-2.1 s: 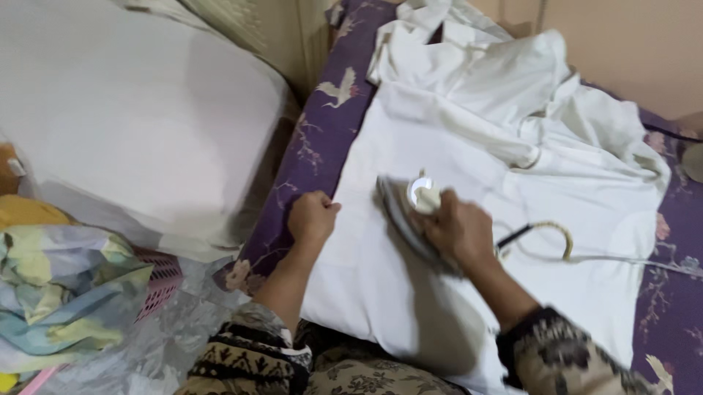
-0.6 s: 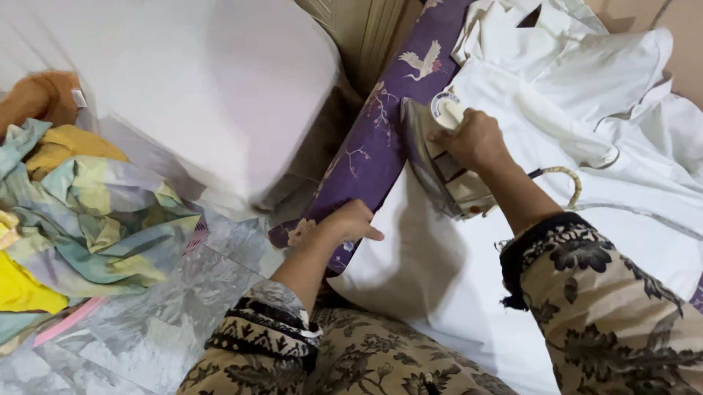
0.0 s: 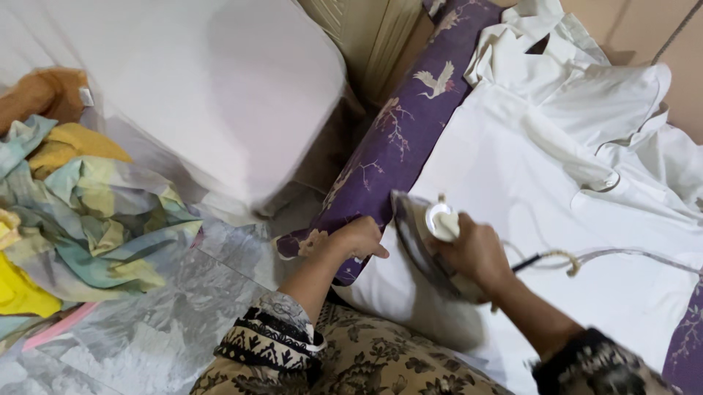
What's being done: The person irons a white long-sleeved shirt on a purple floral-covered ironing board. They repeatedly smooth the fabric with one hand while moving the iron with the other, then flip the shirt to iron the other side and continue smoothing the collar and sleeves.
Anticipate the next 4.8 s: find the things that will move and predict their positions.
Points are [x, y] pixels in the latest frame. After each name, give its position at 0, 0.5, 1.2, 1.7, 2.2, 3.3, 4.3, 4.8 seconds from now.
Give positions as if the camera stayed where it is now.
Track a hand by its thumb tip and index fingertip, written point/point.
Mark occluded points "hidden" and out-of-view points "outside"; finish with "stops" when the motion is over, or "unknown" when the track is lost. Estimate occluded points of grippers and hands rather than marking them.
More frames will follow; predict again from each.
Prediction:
cream corded clothes iron: [442, 247] [430, 206] [499, 226] [520, 174] [500, 328] [555, 368] [582, 241] [566, 219]
white long-sleeved shirt: [544, 208] [558, 206] [563, 237] stops
left hand: [386, 259]/[367, 255] [356, 226]/[350, 225] [414, 233]/[402, 188] [414, 236]/[402, 188] [427, 257]/[422, 210] [436, 263]/[428, 216] [431, 262]/[424, 215] [429, 257]/[420, 212]
right hand: [430, 240]/[454, 229] [419, 199]/[439, 183] [484, 223]/[515, 211] [504, 158]/[529, 160] [486, 325]/[512, 308] [552, 352]/[575, 349] [573, 217]/[598, 224] [560, 201]/[579, 209]

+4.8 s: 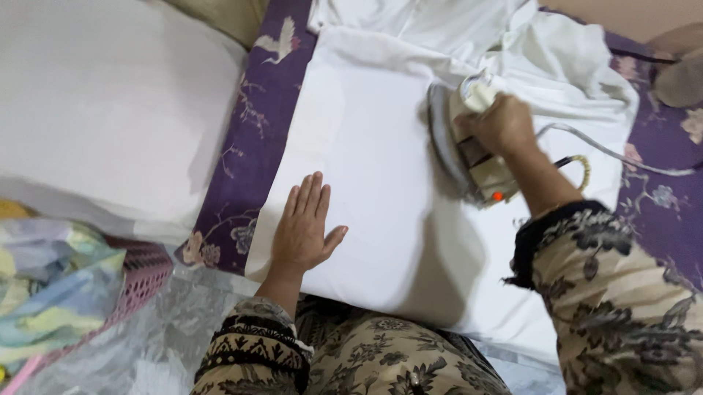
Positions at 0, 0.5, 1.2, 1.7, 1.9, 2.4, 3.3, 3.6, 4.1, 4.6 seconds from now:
cream corded clothes iron: [472, 140] [514, 299] [581, 138] [592, 273] [595, 324] [645, 216] [618, 362] [627, 310] [648, 174] [543, 274]
left hand: [345, 225]/[324, 184] [429, 245]/[428, 197] [428, 244]/[422, 198] [430, 244]/[428, 199] [463, 243]/[462, 197] [478, 239]/[482, 191] [477, 235]/[480, 199] [475, 226]/[482, 195] [467, 224]/[474, 185] [370, 199]/[368, 176]
right hand: [458, 124]/[483, 125] [490, 284]/[524, 284] [553, 135]/[592, 123] [554, 258]/[585, 257] [556, 304]/[598, 312] [612, 192]/[654, 192] [579, 325]/[605, 332] [593, 281]/[618, 290] [631, 145]/[646, 156] [519, 243]/[530, 240]

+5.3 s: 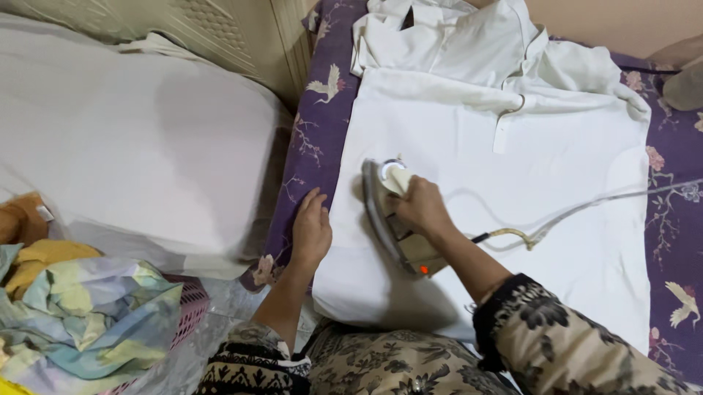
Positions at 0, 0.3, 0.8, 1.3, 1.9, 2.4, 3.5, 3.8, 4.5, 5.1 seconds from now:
cream corded clothes iron: [404, 217] [364, 222] [504, 269] [622, 307] outside stops
white long-sleeved shirt: [497, 167] [497, 167] [497, 167] [497, 167] [497, 167] [482, 186] [468, 244] [468, 219] [444, 211] [452, 216]
left hand: [323, 209]/[323, 197] [317, 199]/[305, 187] [446, 230]/[423, 200] [486, 231]/[459, 201] [407, 203]/[380, 185] [323, 197]/[315, 202] [347, 249]/[345, 223] [370, 230]/[371, 181] [364, 229]/[367, 177] [358, 180]/[354, 169]
right hand: [391, 197]/[405, 196] [346, 211]/[369, 203] [520, 256]/[546, 257] [659, 294]/[694, 308] [692, 263]/outside [634, 248]/[645, 248] [600, 288]/[609, 277] [633, 171]/[618, 164] [501, 88]/[500, 81] outside

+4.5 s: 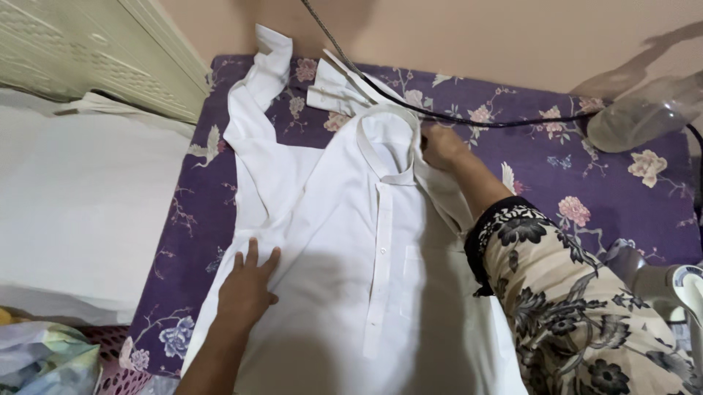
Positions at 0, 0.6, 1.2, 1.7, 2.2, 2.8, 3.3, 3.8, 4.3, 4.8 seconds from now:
cream corded clothes iron: [665, 291] [665, 291] [665, 291] [665, 291] [665, 291] [665, 291] [654, 331] [482, 378] [355, 299] [374, 285]
white long-sleeved shirt: [373, 274] [385, 278] [399, 275] [397, 266] [389, 270] [397, 290] [389, 287] [397, 264] [371, 267] [361, 255]
left hand: [274, 304]/[279, 248] [271, 251]/[269, 238] [283, 148]/[286, 148] [323, 141]/[331, 130] [365, 220]/[365, 204] [407, 343]/[415, 295] [336, 293]/[322, 265] [258, 217]/[258, 222] [260, 223]/[255, 219] [260, 231]/[258, 219]
right hand: [427, 144]/[428, 136] [689, 172]/[696, 176] [476, 168]/[478, 153] [468, 157]/[472, 131] [437, 235]/[445, 204] [556, 320]/[568, 316] [657, 297]/[695, 305] [476, 362]/[478, 312] [327, 269]/[352, 239] [350, 263]/[369, 223]

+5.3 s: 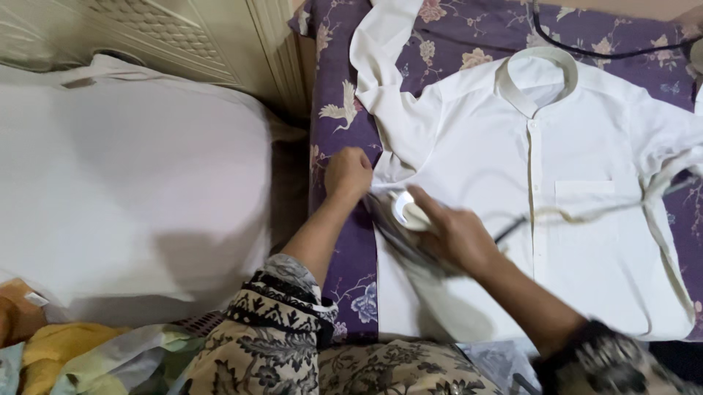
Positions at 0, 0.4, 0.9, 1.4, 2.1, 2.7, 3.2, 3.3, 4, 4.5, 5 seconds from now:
cream corded clothes iron: [423, 233] [401, 244] [395, 237] [445, 284] [452, 165] [435, 121] [451, 253] [457, 233] [465, 149] [484, 247] [493, 179]
white long-sleeved shirt: [533, 208] [538, 216] [526, 209] [518, 203] [537, 194] [526, 179] [539, 188] [542, 190] [542, 185] [534, 192] [542, 191]
left hand: [365, 166]/[367, 165] [353, 128]/[351, 126] [408, 78]/[414, 73] [431, 83]/[416, 79] [415, 71]/[405, 67] [401, 32]/[396, 31] [496, 52]/[495, 41] [498, 47]/[497, 38] [419, 72]/[406, 57] [411, 94]/[402, 81] [421, 80]/[405, 73]
right hand: [420, 238]/[412, 187] [402, 257]/[397, 204] [387, 248]/[383, 197] [457, 279]/[472, 230] [464, 144]/[490, 96] [452, 99]/[479, 52] [482, 228]/[511, 201] [490, 205]/[518, 184] [500, 102]/[526, 105] [525, 204]/[541, 220] [526, 117]/[542, 139]

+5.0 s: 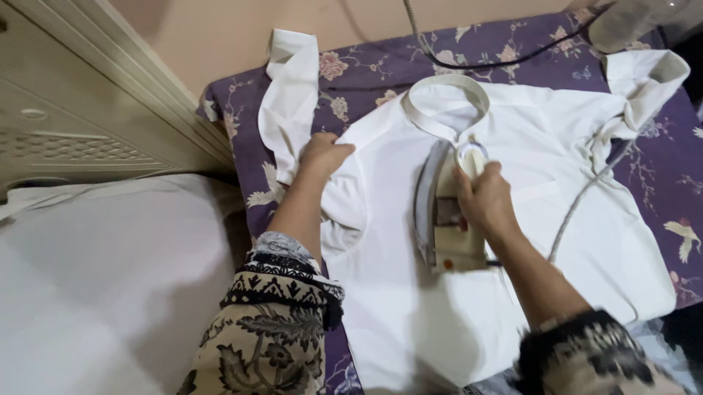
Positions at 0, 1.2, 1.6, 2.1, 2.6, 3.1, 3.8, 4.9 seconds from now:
cream corded clothes iron: [456, 206] [440, 207] [417, 152] [473, 306] [463, 228] [452, 199] [453, 235] [498, 380]
left hand: [353, 147]/[338, 142] [380, 130]/[361, 113] [341, 130]/[338, 125] [380, 262]/[371, 227] [379, 268]/[370, 233] [381, 266]/[370, 231] [378, 265]/[367, 232] [424, 320]/[397, 286]
right hand: [453, 165]/[476, 177] [433, 170]/[458, 178] [402, 125]/[429, 121] [474, 276]/[496, 280] [461, 193]/[486, 203] [446, 159]/[472, 168] [458, 219]/[468, 204] [498, 386]/[483, 353]

